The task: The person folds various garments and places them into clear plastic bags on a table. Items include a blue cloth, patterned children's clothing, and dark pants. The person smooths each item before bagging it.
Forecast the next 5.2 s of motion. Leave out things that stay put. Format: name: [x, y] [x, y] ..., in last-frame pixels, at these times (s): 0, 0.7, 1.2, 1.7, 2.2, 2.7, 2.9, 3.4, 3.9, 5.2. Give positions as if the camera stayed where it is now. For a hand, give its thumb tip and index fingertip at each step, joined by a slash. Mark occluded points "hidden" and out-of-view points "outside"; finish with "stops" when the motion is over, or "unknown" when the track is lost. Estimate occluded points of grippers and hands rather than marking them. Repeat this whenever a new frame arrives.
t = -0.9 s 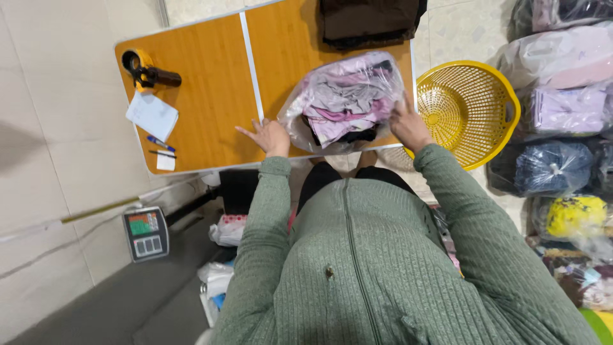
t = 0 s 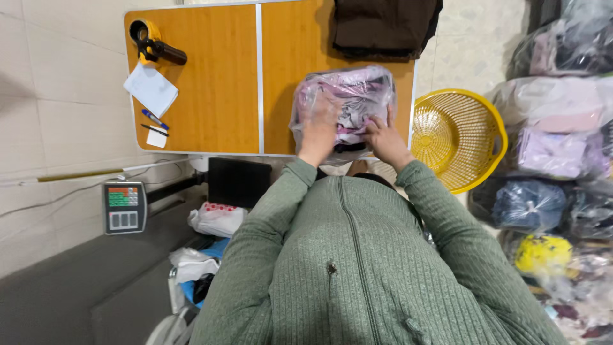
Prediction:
clear plastic bag of pink and grey clothes: [345, 110] [345, 110] [333, 113] [303, 111] [317, 111] [314, 116] [312, 113] [306, 111] [308, 107] [312, 110]
left hand: [329, 125]/[337, 99] [340, 152]/[325, 153] [292, 135]/[268, 115] [253, 117]/[233, 94] [292, 104]/[287, 80] [285, 79]/[289, 61] [279, 58]/[279, 54] [320, 103]/[334, 80] [302, 100]/[307, 76] [246, 92]/[240, 68]
right hand: [370, 142]/[365, 140] [383, 109]/[394, 110] [388, 121]/[384, 105] [337, 112]/[327, 84] [338, 108]/[331, 91] [332, 89]/[333, 54] [336, 89]/[340, 53] [335, 83]/[337, 48] [303, 75]/[305, 62] [293, 112]/[307, 105]

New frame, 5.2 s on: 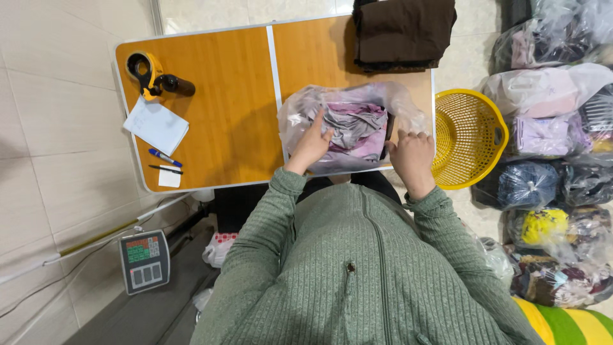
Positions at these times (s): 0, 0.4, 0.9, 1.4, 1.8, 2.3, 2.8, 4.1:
clear plastic bag of pink and grey clothes: [351, 127] [343, 124] [341, 125] [338, 119] [343, 116] stops
folded brown garment: [405, 32] [405, 32] [405, 32] [405, 32] [394, 26] [397, 20] [403, 18] [316, 30]
black furry garment: hidden hidden hidden hidden hidden hidden outside [399, 20]
left hand: [332, 132]/[318, 107] [376, 132]/[374, 123] [383, 114]/[378, 102] [392, 98]/[386, 95] [383, 18]/[377, 7] [383, 1]/outside [383, 3]/outside [386, 13]/[370, 5]
right hand: [387, 145]/[401, 136] [402, 108]/[414, 91] [423, 85]/[424, 83] [407, 94]/[413, 70] [421, 47]/[432, 32] [430, 8]/outside outside [425, 17]/[438, 2]

